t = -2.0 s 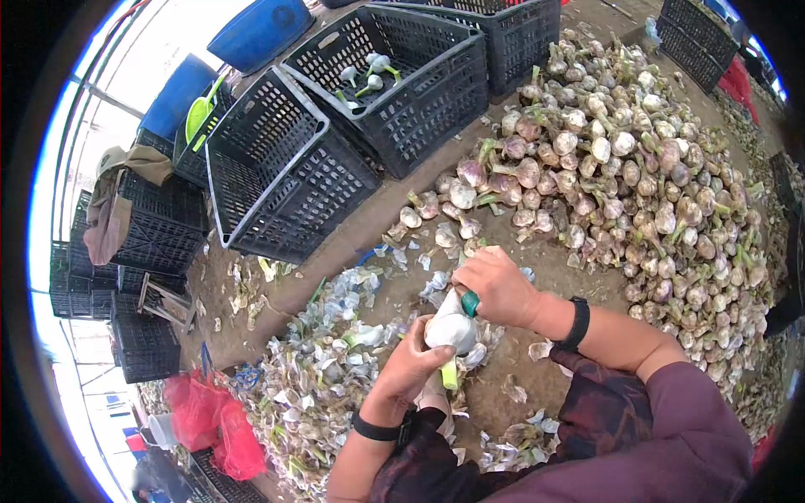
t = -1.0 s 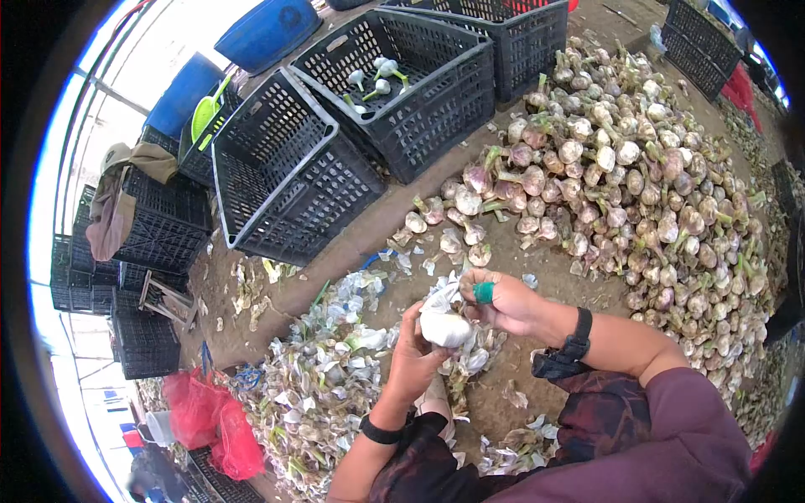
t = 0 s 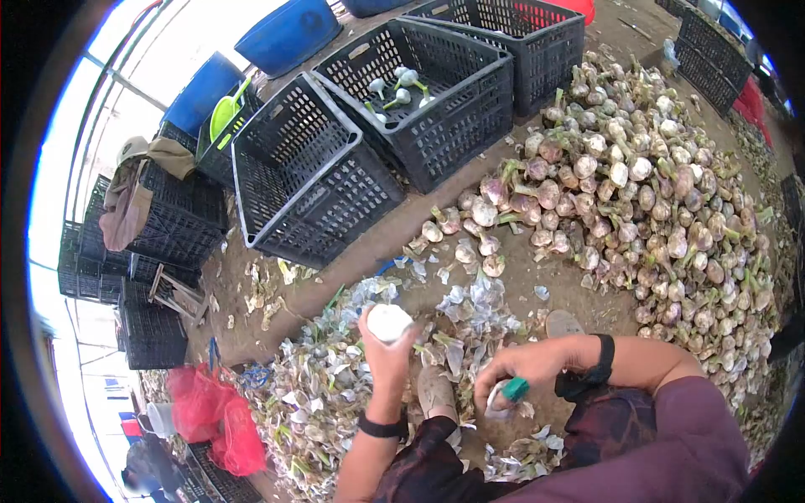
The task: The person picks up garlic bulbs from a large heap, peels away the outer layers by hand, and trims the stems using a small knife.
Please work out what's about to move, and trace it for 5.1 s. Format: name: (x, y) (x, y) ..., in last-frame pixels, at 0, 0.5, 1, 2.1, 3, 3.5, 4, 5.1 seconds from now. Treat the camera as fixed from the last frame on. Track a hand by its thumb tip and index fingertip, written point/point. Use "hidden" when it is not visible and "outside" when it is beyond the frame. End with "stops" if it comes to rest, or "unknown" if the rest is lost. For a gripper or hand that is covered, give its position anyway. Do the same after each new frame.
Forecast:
small knife with green grip: (513, 390) (522, 285) (495, 224) (467, 308) (488, 317) (509, 288) (478, 333) (487, 335)
large white garlic bulb: (387, 323) (504, 278) (494, 6) hidden hidden hidden hidden hidden
purple-streaked garlic bulb: (493, 190) (493, 190) (491, 187) (436, 317) (446, 325) (448, 331) (436, 327) (439, 336)
left hand: (432, 334)/(395, 309) (477, 351)/(453, 297) (446, 327)/(434, 295) (459, 340)/(415, 301) (432, 327)/(439, 306) (433, 352)/(444, 312) (419, 335)/(435, 313) (422, 338)/(442, 320)
right hand: (496, 405)/(474, 400) (506, 273)/(492, 271) (493, 214)/(479, 203) (445, 306)/(446, 313) (470, 318)/(459, 301) (492, 278)/(486, 264) (472, 327)/(464, 310) (472, 329)/(463, 315)

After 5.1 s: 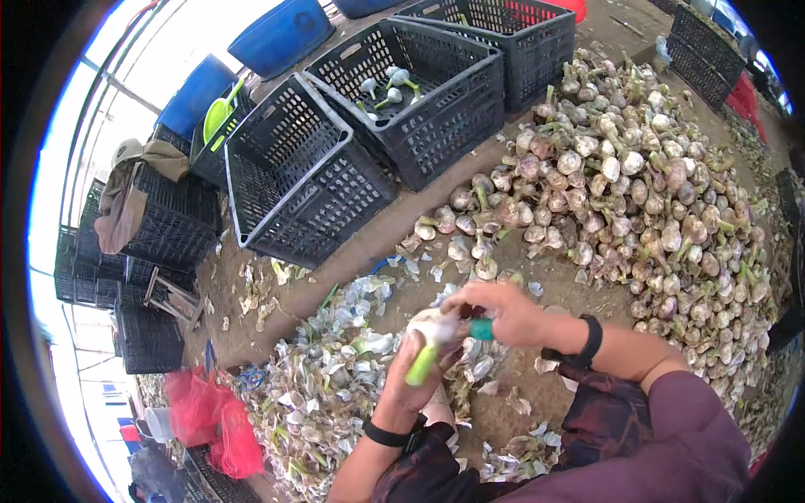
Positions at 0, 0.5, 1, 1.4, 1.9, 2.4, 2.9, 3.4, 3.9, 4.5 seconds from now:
small knife with green grip: (479, 329) (495, 306) (503, 285) (496, 199) (474, 301) (466, 327) (477, 327) (499, 284) (463, 330) (474, 318)
purple-streaked garlic bulb: (431, 331) (445, 344) (490, 291) outside hidden hidden hidden hidden hidden hidden
garlic bulb with thick green stem: (511, 279) (511, 279) (511, 279) (511, 279) (437, 311) (434, 333) (441, 325) (434, 334) (417, 328) (453, 356)
left hand: (414, 333)/(435, 316) (463, 370)/(429, 313) (458, 346)/(424, 301) (435, 327)/(421, 299) (453, 333)/(430, 297) (455, 353)/(416, 308) (410, 315)/(442, 305) (418, 342)/(442, 317) (395, 331)/(431, 315) (457, 367)/(463, 342)
right hand: (465, 324)/(455, 310) (494, 306)/(481, 296) (486, 280)/(475, 276) (489, 203)/(489, 188) (457, 294)/(464, 292) (446, 325)/(443, 325) (463, 324)/(449, 309) (474, 284)/(455, 277) (454, 322)/(447, 308) (477, 298)/(472, 290)

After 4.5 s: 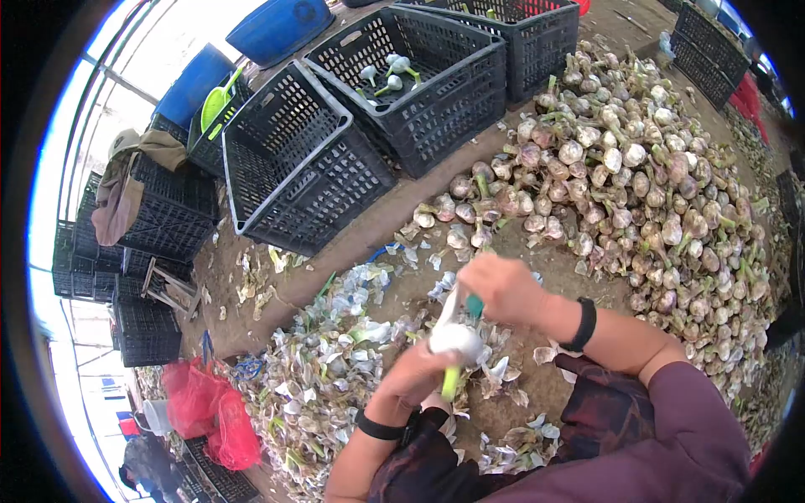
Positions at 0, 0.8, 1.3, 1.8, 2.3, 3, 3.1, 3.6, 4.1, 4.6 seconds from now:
small knife with green grip: (474, 306) (525, 154) (494, 225) (463, 289) (469, 309) (483, 317) (481, 314) (518, 234) (465, 317) (466, 324)
garlic bulb with thick green stem: (454, 345) (489, 161) hidden hidden hidden hidden hidden hidden hidden hidden
garlic bulb with long green stem: (485, 255) (485, 255) (482, 254) (424, 289) (440, 314) (442, 324) (441, 319) (441, 329) (422, 316) (431, 321)
left hand: (457, 356)/(463, 330) (438, 330)/(423, 293) (428, 317)/(420, 292) (442, 313)/(415, 280) (456, 335)/(430, 293) (411, 312)/(449, 310) (411, 307)/(451, 306) (431, 336)/(434, 299) (423, 316)/(429, 299) (448, 334)/(440, 310)
right hand: (478, 286)/(473, 277) (508, 138)/(484, 150) (486, 254)/(481, 242) (437, 282)/(437, 269) (445, 308)/(448, 296) (469, 316)/(459, 302) (468, 313)/(459, 299) (493, 239)/(490, 224) (461, 313)/(447, 303) (464, 306)/(462, 301)

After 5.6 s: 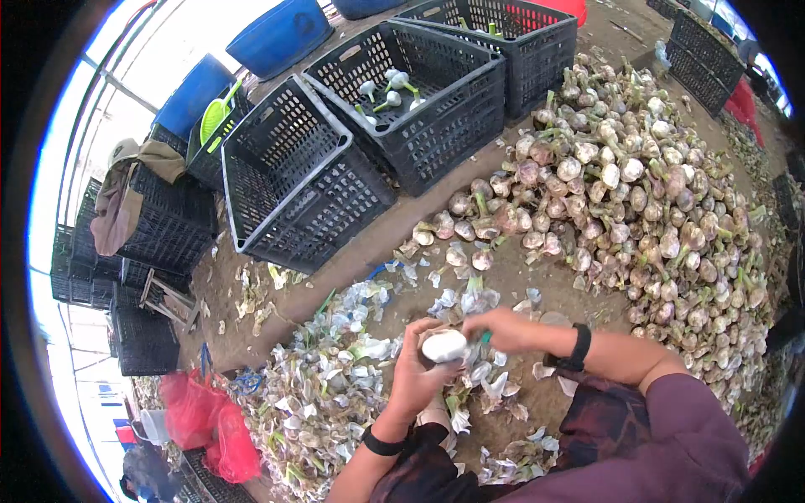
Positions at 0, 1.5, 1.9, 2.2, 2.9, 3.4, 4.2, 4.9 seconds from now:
small knife with green grip: (484, 337) (441, 304) (459, 328) (474, 339) (472, 335) (477, 338) (467, 341) (466, 343)
small garlic bulb: (482, 259) (414, 308) (429, 331) (436, 345) (437, 338) (434, 342) (420, 334) (427, 340)
left hand: (459, 360)/(442, 327) (429, 330)/(402, 302) (443, 352)/(413, 320) (442, 356)/(421, 329) (449, 357)/(423, 319) (422, 337)/(439, 318) (417, 342)/(417, 316) (425, 343)/(427, 326)
right hand: (491, 339)/(466, 339) (417, 301)/(421, 300) (436, 324)/(442, 320) (451, 333)/(448, 324) (450, 335)/(443, 329) (458, 338)/(443, 330) (456, 332)/(451, 314) (461, 338)/(450, 323)

